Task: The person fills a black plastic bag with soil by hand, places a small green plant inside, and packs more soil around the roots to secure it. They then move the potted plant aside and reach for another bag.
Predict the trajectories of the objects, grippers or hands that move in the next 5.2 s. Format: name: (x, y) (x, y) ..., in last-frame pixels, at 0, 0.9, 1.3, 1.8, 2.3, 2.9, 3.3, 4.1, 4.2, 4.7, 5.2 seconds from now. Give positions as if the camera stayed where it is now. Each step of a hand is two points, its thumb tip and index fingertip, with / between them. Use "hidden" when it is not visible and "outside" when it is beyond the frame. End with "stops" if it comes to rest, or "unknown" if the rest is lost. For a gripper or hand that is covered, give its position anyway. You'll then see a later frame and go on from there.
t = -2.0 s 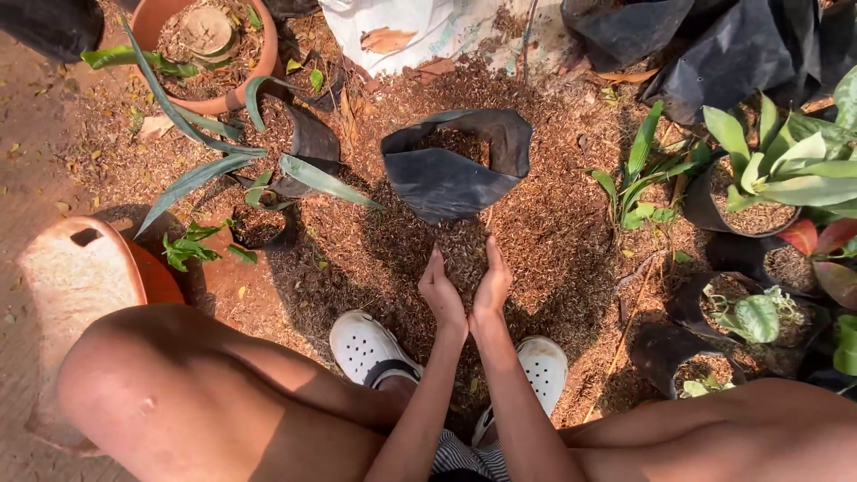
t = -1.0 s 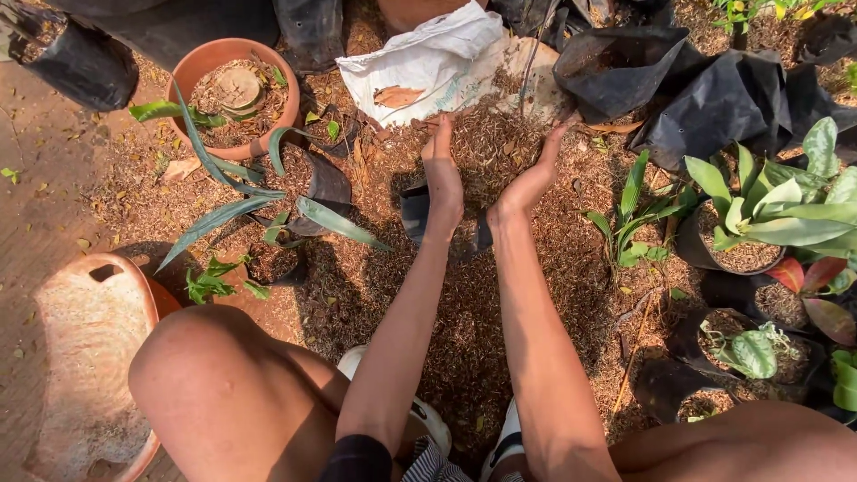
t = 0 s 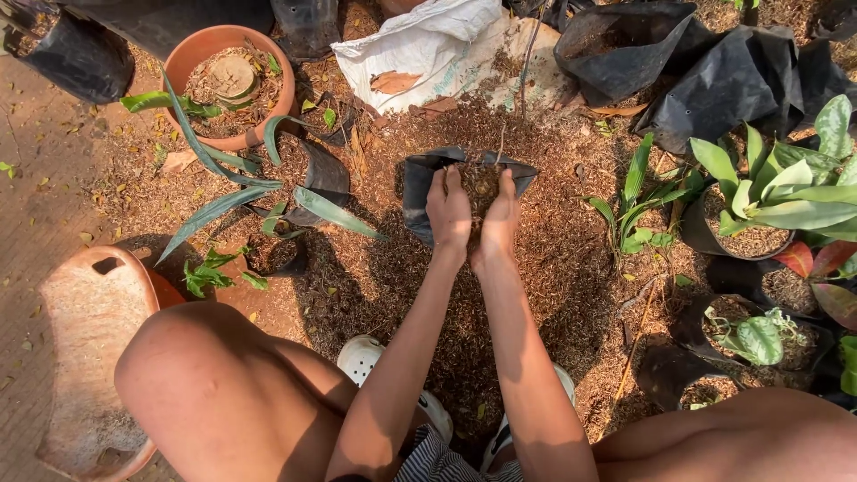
black plastic planting bag: (462, 191) (450, 184) (437, 184) (432, 190) (462, 186) (457, 180) (456, 184) (464, 190) (469, 192) (469, 192) (453, 192)
left hand: (454, 168)/(449, 164) (413, 175)/(409, 175) (416, 211)/(417, 198) (396, 218)/(391, 213) (456, 197)/(461, 176) (429, 224)/(432, 218) (430, 212)/(438, 184) (444, 188)/(447, 188) (453, 157)/(458, 157) (490, 139)/(491, 117) (434, 229)/(454, 197)
right hand: (509, 174)/(484, 177) (453, 225)/(443, 204) (461, 192)/(442, 179) (472, 226)/(466, 227) (490, 151)/(485, 152) (539, 153)/(532, 150) (488, 195)/(478, 173) (538, 109)/(521, 97) (516, 107)/(506, 104) (514, 109)/(510, 102) (615, 237)/(645, 250)

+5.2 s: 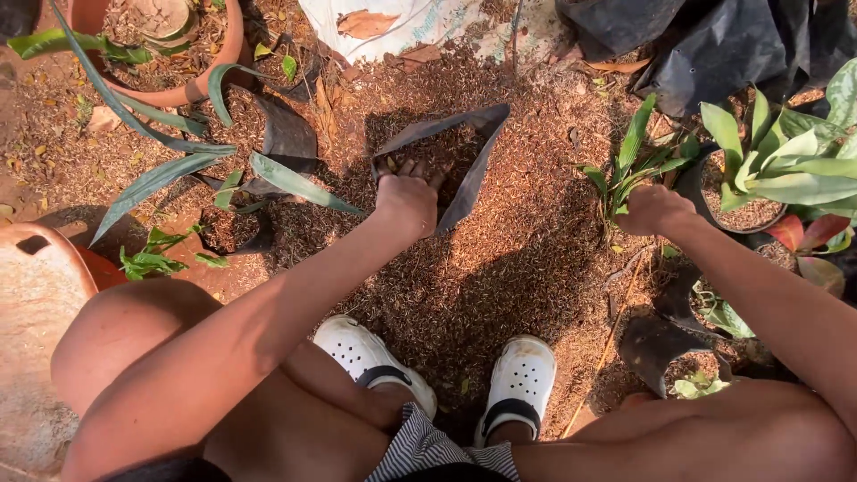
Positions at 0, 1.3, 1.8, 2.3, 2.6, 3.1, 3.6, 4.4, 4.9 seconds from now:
black plastic planting bag: (439, 167) (447, 168) (448, 183) (448, 183) (448, 183) (448, 183) (446, 173) (434, 180) (446, 184)
green palm seedling: (627, 163) (677, 22) outside outside (572, 5) (582, 8) (498, 38) (460, 106) (435, 126)
left hand: (418, 211)/(440, 172) (464, 190)/(464, 179) (495, 142)/(491, 121) (462, 137)/(467, 129) (467, 138)/(467, 138) (457, 142)/(469, 123) (413, 203)/(416, 181) (410, 183)/(417, 156) (442, 160)/(432, 153)
right hand: (614, 216)/(644, 230) (722, 8)/(689, 1) outside outside outside outside (506, 47)/(498, 33) (463, 137)/(456, 135) (519, 146)/(511, 109)

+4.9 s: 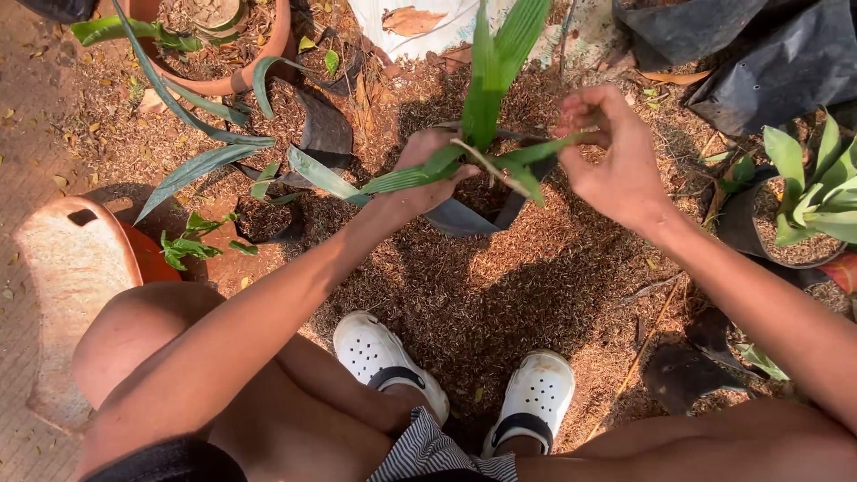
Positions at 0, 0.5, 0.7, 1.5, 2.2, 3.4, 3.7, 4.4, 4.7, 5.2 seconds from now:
green palm seedling: (479, 127) (476, 133) (483, 141) (473, 122) (483, 133) (485, 124) (479, 138) (486, 144) (496, 141) (499, 132)
left hand: (482, 162)/(472, 154) (465, 149)/(468, 145) (475, 161)/(473, 155) (480, 153)/(468, 142) (467, 165)/(463, 155) (453, 153)/(461, 134) (456, 167)/(460, 162) (459, 172)/(463, 158) (463, 174)/(470, 161) (466, 161)/(474, 149)
right hand: (566, 154)/(561, 114) (485, 274)/(532, 187) (449, 255)/(503, 205) (455, 293)/(498, 236) (595, 200)/(595, 195) (509, 205)/(498, 174) (522, 186)/(519, 162) (520, 193)/(521, 192) (517, 204)/(518, 159) (554, 192)/(585, 189)

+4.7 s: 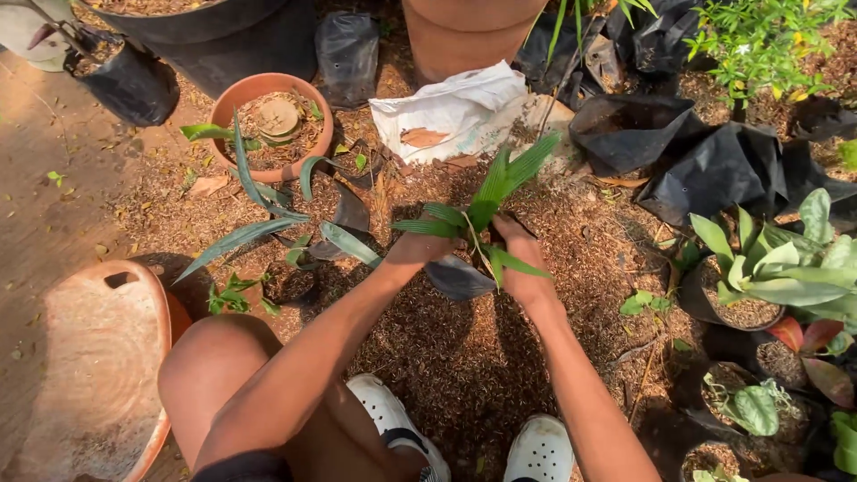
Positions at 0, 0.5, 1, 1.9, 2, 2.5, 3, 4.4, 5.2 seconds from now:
black plastic planting bag: (466, 265) (475, 258) (491, 251) (499, 268) (511, 266) (506, 276) (482, 245) (474, 247) (466, 250)
green palm seedling: (479, 217) (481, 214) (497, 210) (501, 205) (496, 208) (547, 227) (463, 193) (459, 217) (457, 203)
left hand: (455, 242)/(461, 232) (456, 235)/(461, 226) (476, 226)/(481, 223) (487, 232)/(478, 220) (481, 239)/(476, 225) (497, 268)/(515, 246) (467, 256)/(458, 230) (465, 239)/(457, 226) (479, 255)/(455, 220)
right hand: (498, 265)/(497, 230) (526, 255)/(549, 254) (547, 208)/(548, 199) (531, 309)/(525, 292) (563, 303)/(552, 287) (560, 305)/(573, 287) (482, 289)/(505, 242) (505, 266)/(512, 247) (481, 323)/(502, 292)

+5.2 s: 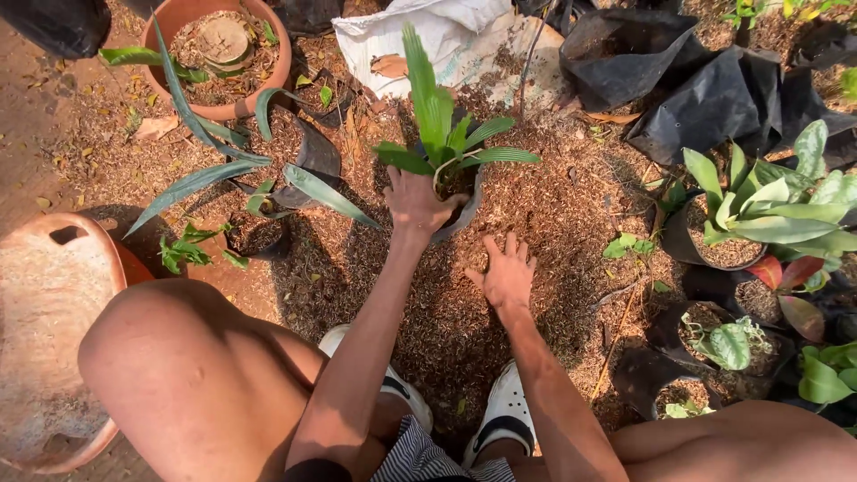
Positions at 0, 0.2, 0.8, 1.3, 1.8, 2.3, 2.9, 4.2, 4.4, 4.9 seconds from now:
green palm seedling: (439, 141) (432, 133) (397, 141) (401, 147) (406, 146) (454, 134) (438, 137) (450, 146) (471, 149) (440, 139)
left hand: (463, 200)/(437, 161) (458, 173)/(435, 157) (440, 172)/(431, 167) (445, 175)/(437, 172) (438, 183)/(425, 168) (452, 179)/(445, 159) (411, 174)/(423, 152) (433, 203)/(441, 173) (437, 208)/(443, 184) (421, 198)/(427, 167)
right hand: (464, 272)/(486, 240) (478, 266)/(499, 238) (538, 70)/(537, 70) (527, 95)/(502, 90) (475, 188)/(458, 168) (469, 222)/(464, 206) (470, 199)/(462, 165) (460, 211)/(463, 180) (455, 199)/(462, 180) (485, 209)/(484, 173)

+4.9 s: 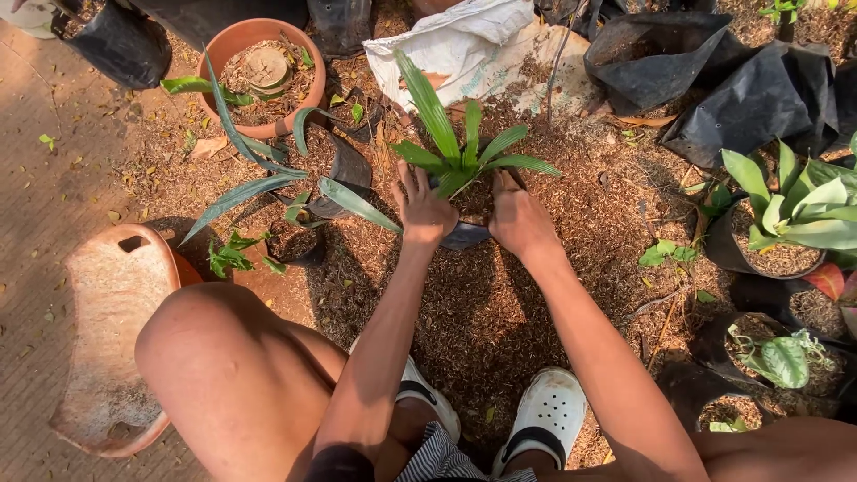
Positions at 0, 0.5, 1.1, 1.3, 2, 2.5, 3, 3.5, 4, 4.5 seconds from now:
black plastic planting bag: (466, 212) (465, 210) (466, 212) (466, 203) (486, 202) stops
left hand: (446, 207)/(451, 177) (450, 212)/(447, 182) (454, 216)/(450, 214) (463, 220)/(456, 226) (464, 202)/(455, 181) (414, 164)/(417, 163) (391, 213)/(400, 239) (427, 241)/(422, 223) (427, 251)/(427, 246) (440, 266)/(433, 262)
right hand: (507, 217)/(506, 181) (487, 194)/(478, 180) (489, 231)/(482, 184) (501, 233)/(492, 197) (489, 298)/(531, 251) (539, 270)/(559, 266) (519, 258)/(546, 236) (502, 248)/(504, 241) (486, 251)/(496, 245) (498, 262)/(498, 263)

